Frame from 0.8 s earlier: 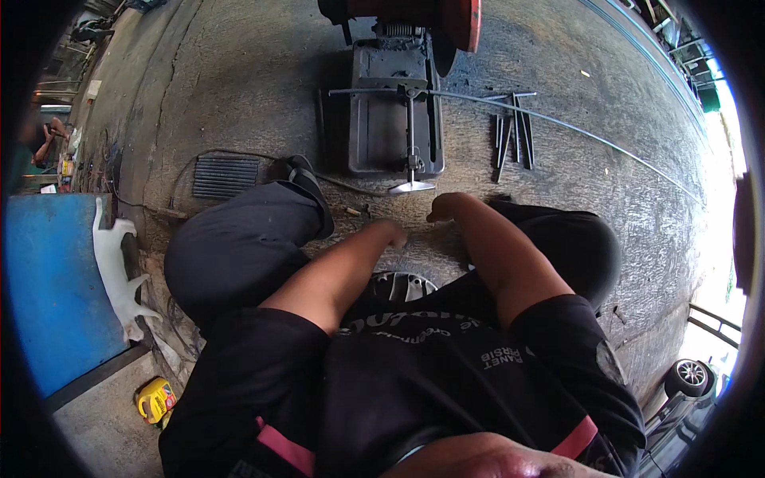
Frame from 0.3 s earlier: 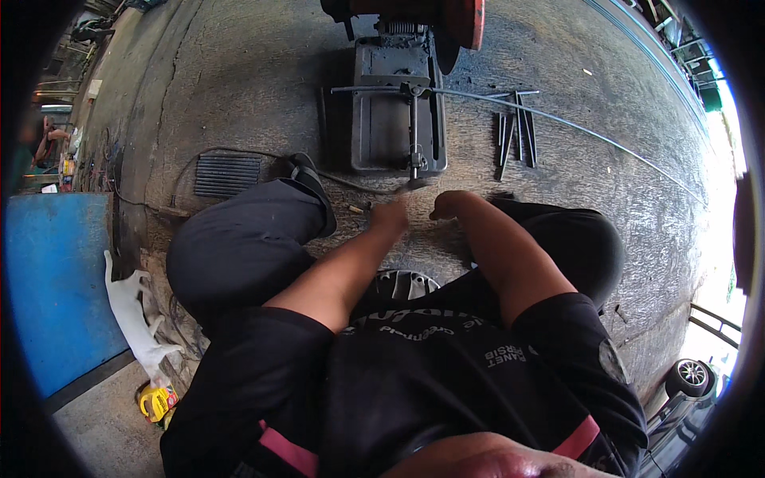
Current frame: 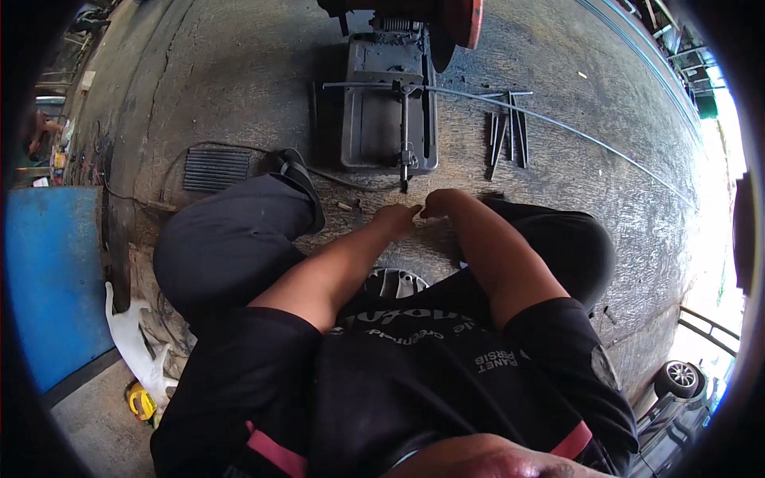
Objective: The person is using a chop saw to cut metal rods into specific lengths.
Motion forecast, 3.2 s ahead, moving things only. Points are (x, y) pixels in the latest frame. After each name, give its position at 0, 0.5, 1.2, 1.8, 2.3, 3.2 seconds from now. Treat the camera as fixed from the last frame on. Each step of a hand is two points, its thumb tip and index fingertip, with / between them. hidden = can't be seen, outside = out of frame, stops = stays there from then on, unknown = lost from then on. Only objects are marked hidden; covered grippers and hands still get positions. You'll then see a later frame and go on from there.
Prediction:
short cut metal rod: (372, 85) (372, 85) (372, 85) (372, 85) (375, 87) (318, 67)
left hand: (406, 227)/(415, 207) (375, 246)/(376, 237) (390, 233)/(386, 229) (339, 124)/(333, 134) (342, 80)/(341, 95) (267, 77)/(281, 76)
right hand: (420, 220)/(435, 214) (417, 219)/(432, 214) (419, 224)/(431, 214) (351, 180)/(361, 182) (357, 126)/(354, 128) (328, 57)/(327, 64)

